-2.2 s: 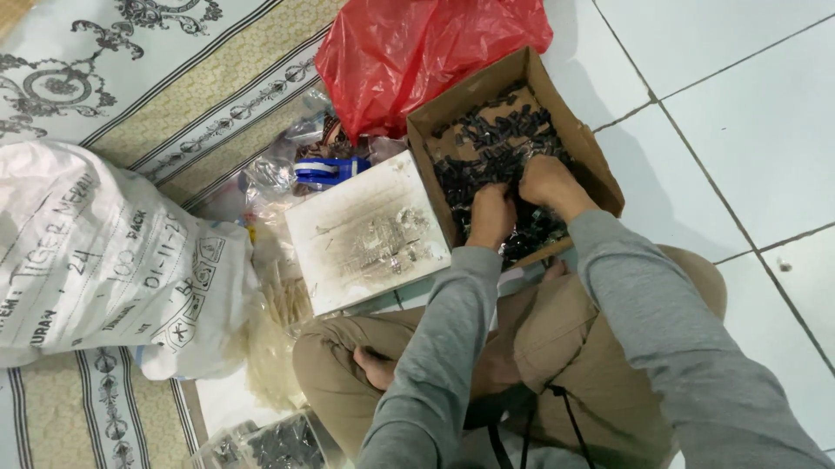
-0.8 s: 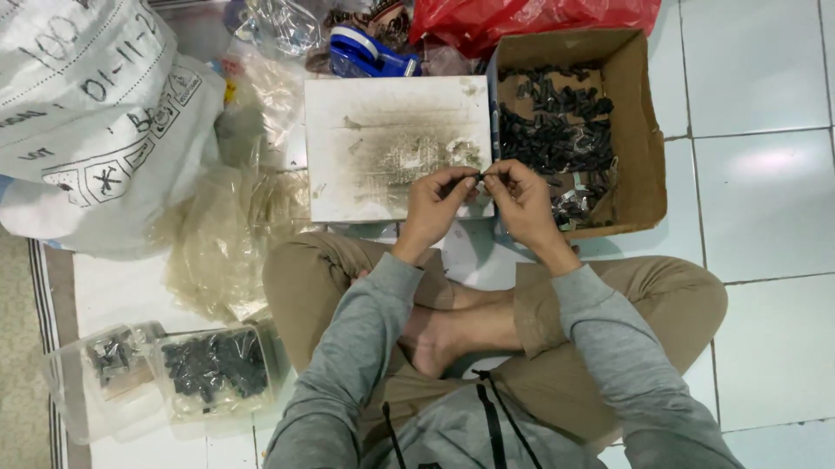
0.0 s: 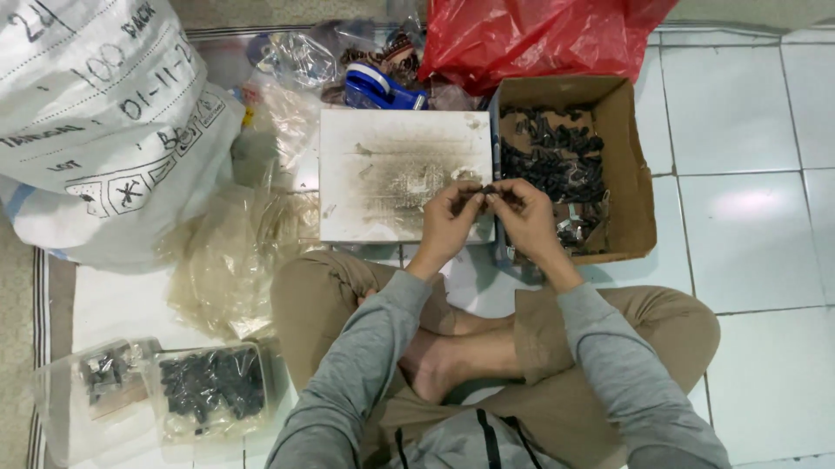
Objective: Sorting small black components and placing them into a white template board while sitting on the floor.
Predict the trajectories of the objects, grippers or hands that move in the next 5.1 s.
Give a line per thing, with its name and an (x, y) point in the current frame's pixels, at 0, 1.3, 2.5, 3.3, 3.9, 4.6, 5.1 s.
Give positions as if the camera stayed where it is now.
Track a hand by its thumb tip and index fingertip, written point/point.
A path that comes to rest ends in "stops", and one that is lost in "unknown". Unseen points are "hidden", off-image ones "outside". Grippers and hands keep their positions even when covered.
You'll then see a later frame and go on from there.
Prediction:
small black component: (488, 189) (474, 131) stops
small black component: hidden hidden hidden hidden (550, 170) (481, 193) (480, 192)
left hand: (479, 194)/(480, 183) (472, 181)/(463, 151) (544, 182)/(544, 181) (541, 185)/(543, 180) (545, 182)/(545, 177) (478, 195)/(480, 186) (475, 192)/(478, 186)
right hand: (490, 195)/(490, 187) (551, 163)/(550, 151) (563, 192)/(557, 184) (549, 186)/(549, 193) (559, 171)/(552, 171) (490, 191)/(487, 190) (488, 191)/(483, 191)

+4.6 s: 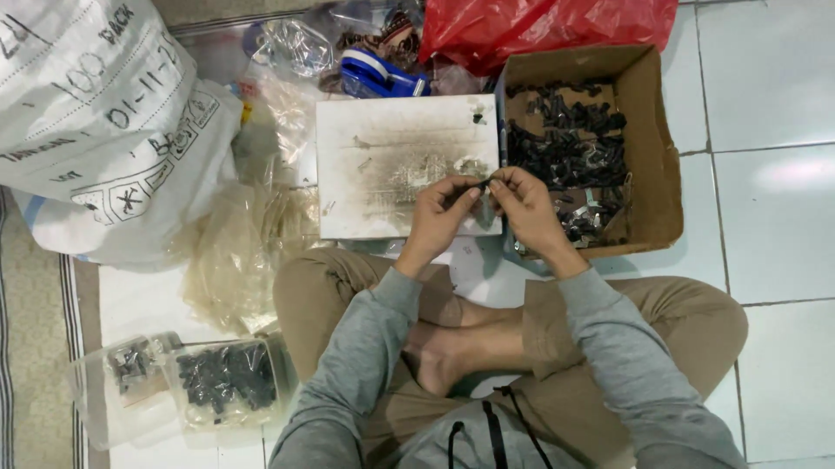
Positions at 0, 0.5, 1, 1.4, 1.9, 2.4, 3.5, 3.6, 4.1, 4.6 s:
small black component: (484, 185) (482, 185) (488, 176) (477, 148) (460, 119) stops
left hand: (479, 190)/(481, 180) (475, 186)/(479, 179) (480, 184)/(484, 175) (465, 165)/(459, 143) (465, 153)/(448, 117) (465, 157)/(448, 122) (571, 174)/(567, 172) (568, 174)/(569, 174) (557, 163)/(558, 161) (565, 172)/(564, 167)
right hand: (494, 183)/(491, 181) (490, 184)/(486, 183) (491, 183)/(488, 177) (483, 149)/(482, 141) (466, 122)/(466, 115) (490, 120)/(488, 99) (585, 183)/(581, 183) (583, 177)/(578, 177) (571, 164)/(567, 166) (574, 172)/(573, 180)

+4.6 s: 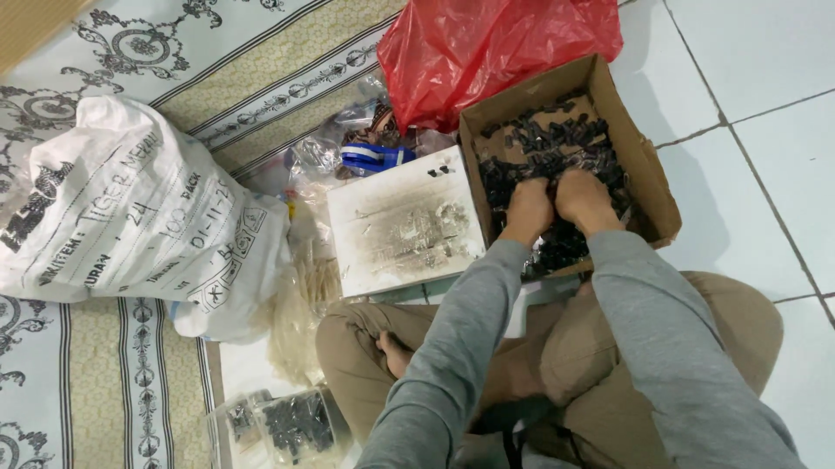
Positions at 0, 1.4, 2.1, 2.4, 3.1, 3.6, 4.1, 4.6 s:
small black component: hidden (450, 231) (448, 235) (444, 220) (418, 180) stops
left hand: (546, 194)/(548, 189) (443, 237)/(444, 229) (441, 240)/(441, 231) (433, 230)/(432, 220) (421, 211)/(395, 185) (428, 214)/(400, 186) (423, 218)/(405, 198) (523, 224)/(523, 208)
right hand: (561, 191)/(568, 197) (460, 228)/(457, 228) (455, 233)/(452, 233) (449, 224)/(449, 215) (422, 181)/(419, 174) (426, 184)/(421, 173) (540, 203)/(550, 187) (549, 235)/(549, 215)

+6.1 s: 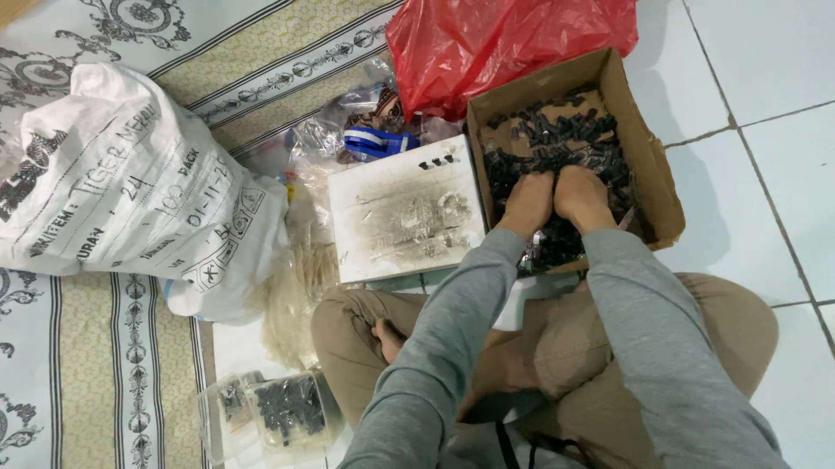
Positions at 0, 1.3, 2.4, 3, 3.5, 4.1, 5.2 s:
small black component: hidden (461, 227) (464, 221) (428, 190) (420, 170) (418, 172) (413, 171)
left hand: (544, 192)/(547, 188) (444, 233)/(448, 221) (449, 230)/(450, 220) (411, 219)/(399, 197) (419, 209)/(385, 180) (425, 212)/(392, 180) (531, 213)/(537, 209)
right hand: (567, 185)/(568, 190) (470, 222)/(466, 218) (459, 224)/(455, 223) (417, 194)/(417, 190) (408, 173)/(407, 169) (412, 173)/(407, 163) (571, 216)/(565, 206)

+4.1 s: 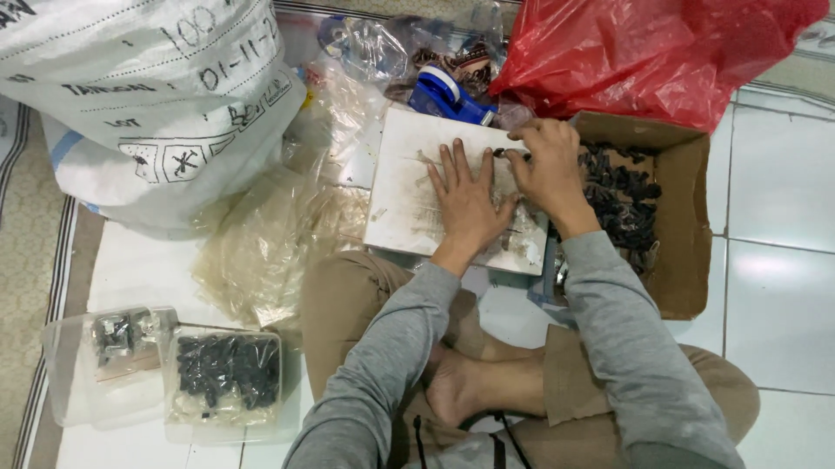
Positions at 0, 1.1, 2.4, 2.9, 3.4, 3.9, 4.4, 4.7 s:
left hand: (512, 202)/(488, 151) (585, 242)/(590, 240) (593, 226)/(594, 223) (595, 229)/(596, 224) (594, 218)/(592, 218) (587, 231)/(583, 231) (580, 230)/(574, 227) (578, 232)/(575, 225)
right hand: (510, 154)/(514, 141) (607, 257)/(598, 244) (609, 237)/(604, 234) (612, 234)/(604, 230) (631, 235)/(626, 227) (626, 226)/(617, 219) (616, 218)/(611, 218) (612, 221)/(607, 219)

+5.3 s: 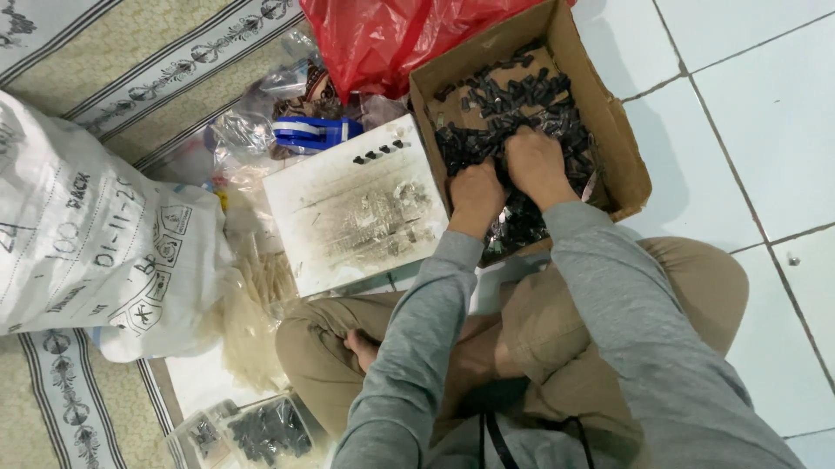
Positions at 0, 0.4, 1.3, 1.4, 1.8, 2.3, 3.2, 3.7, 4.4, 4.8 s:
small black component: hidden hidden (422, 236) (423, 235) (428, 233) (427, 231) (425, 234) (408, 220) (342, 171) (345, 167)
left hand: (487, 178)/(489, 167) (491, 172)/(492, 156) (413, 248)/(410, 234) (413, 245)/(411, 234) (419, 241)/(418, 231) (418, 238)/(416, 229) (411, 242)/(409, 233) (404, 228)/(404, 218) (352, 210)/(321, 191) (364, 206)/(326, 182)
right hand: (516, 149)/(517, 153) (523, 132)/(521, 130) (436, 231)/(432, 227) (437, 231)/(433, 228) (437, 233)/(432, 225) (437, 226)/(436, 223) (439, 230)/(437, 235) (410, 223)/(411, 217) (345, 169)/(341, 163) (349, 169)/(345, 163)

